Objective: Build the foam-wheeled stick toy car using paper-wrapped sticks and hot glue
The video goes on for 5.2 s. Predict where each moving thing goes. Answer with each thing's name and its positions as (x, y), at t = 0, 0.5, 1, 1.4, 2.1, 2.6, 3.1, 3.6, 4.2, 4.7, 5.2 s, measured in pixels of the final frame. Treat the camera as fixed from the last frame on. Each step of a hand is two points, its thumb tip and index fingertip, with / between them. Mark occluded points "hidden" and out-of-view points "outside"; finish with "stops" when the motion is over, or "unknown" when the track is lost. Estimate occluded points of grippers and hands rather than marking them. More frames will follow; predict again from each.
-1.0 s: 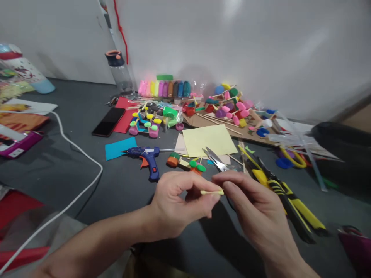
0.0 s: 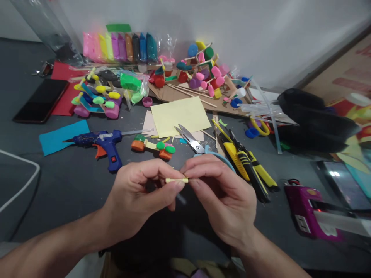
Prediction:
short yellow paper-wrapped stick: (177, 181) (177, 181) (177, 181) (177, 180) (183, 181) (184, 181) (182, 178) (182, 180) (190, 176) (182, 175) (184, 177)
left hand: (184, 182)/(184, 191) (184, 181)/(183, 192) (185, 181)/(183, 191) (185, 184)/(185, 191) (191, 191)/(192, 177) (187, 182)/(185, 188) (182, 179)/(180, 184) (183, 180)/(184, 186) (180, 174)/(185, 167) (180, 172)/(180, 174) (184, 175)/(182, 176)
right hand: (189, 178)/(185, 180) (193, 177)/(183, 182) (192, 183)/(182, 184) (190, 187)/(184, 188) (194, 185)/(192, 188) (192, 184)/(190, 186) (189, 187)/(191, 175) (191, 183)/(188, 183) (196, 177)/(197, 182) (198, 176)/(193, 170) (188, 180)/(189, 182)

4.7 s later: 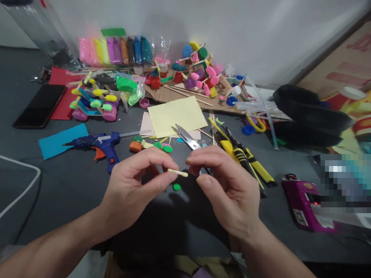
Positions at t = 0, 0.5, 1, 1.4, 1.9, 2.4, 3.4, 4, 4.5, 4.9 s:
short yellow paper-wrapped stick: (178, 173) (180, 174) (179, 175) (177, 177) (176, 178) (177, 178) (180, 179) (182, 176) (142, 136) (178, 179)
left hand: (176, 171)/(176, 172) (180, 173)/(178, 174) (182, 175)/(183, 177) (181, 175)/(179, 180) (185, 178)/(180, 180) (184, 179)/(179, 181) (185, 183)/(185, 177) (182, 179)/(182, 176) (140, 135)/(139, 138) (180, 181)/(180, 188)
right hand: (193, 173)/(187, 167) (183, 178)/(184, 179) (185, 178)/(184, 179) (183, 181)/(183, 181) (185, 182)/(181, 184) (184, 179)/(183, 183) (187, 179)/(186, 181) (187, 175)/(189, 180) (196, 160)/(190, 152) (180, 189)/(181, 180)

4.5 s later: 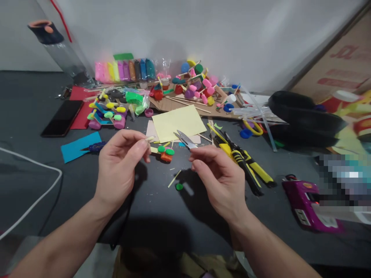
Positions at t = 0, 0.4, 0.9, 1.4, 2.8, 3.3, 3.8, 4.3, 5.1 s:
short yellow paper-wrapped stick: (149, 139) (178, 174) (128, 123) (136, 127) (169, 155) (169, 154) (170, 159) (168, 153) (162, 151)
stick toy car with orange wheels and green discs: (158, 152) (158, 152) (158, 152) (157, 156) (163, 160) stops
left hand: (147, 138)/(146, 141) (181, 176)/(180, 181) (129, 121)/(127, 126) (137, 126)/(135, 131) (168, 154)/(169, 155) (162, 146)/(169, 146) (170, 158)/(178, 157) (171, 158)/(171, 145) (163, 155)/(161, 146)
right hand: (194, 159)/(189, 151) (180, 182)/(181, 174) (171, 166)/(172, 140) (168, 164)/(171, 142) (179, 156)/(179, 152) (175, 154)/(176, 157) (177, 157)/(172, 156) (200, 157)/(203, 155) (197, 162)/(196, 163)

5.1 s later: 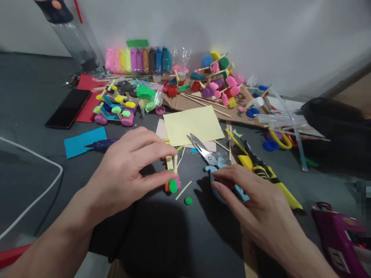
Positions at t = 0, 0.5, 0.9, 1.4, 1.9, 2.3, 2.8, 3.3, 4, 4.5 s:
short yellow paper-wrapped stick: (176, 164) (191, 199) (193, 194) (195, 198) (192, 204) (192, 202) (192, 199) (192, 196) (191, 190) (191, 188)
left hand: (176, 169)/(175, 158) (198, 205)/(196, 182) (200, 205)/(201, 185) (192, 197)/(196, 183) (190, 193)/(196, 193) (191, 194)/(197, 194) (188, 189)/(194, 192) (186, 191)/(195, 192) (188, 189)/(194, 187) (185, 186)/(195, 186)
right hand: (215, 179)/(213, 180) (180, 184)/(189, 197) (187, 185)/(191, 206) (187, 196)/(194, 209) (179, 216)/(192, 214) (178, 214)/(191, 212) (179, 213)/(192, 212) (177, 203)/(192, 208) (181, 205)/(192, 203) (181, 198)/(189, 202)

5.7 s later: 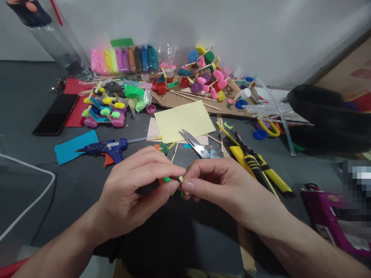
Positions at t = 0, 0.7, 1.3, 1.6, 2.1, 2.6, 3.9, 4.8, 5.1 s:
left hand: (177, 180)/(188, 177) (176, 180)/(187, 180) (181, 184)/(188, 185) (178, 183)/(188, 185) (178, 183)/(185, 187) (176, 180)/(188, 179) stops
right hand: (171, 189)/(183, 199) (172, 190)/(182, 199) (175, 197)/(190, 201) (175, 195)/(189, 200) (176, 195)/(190, 202) (176, 191)/(188, 199) (182, 182)/(188, 197) (184, 180)/(190, 196) (184, 182)/(192, 197)

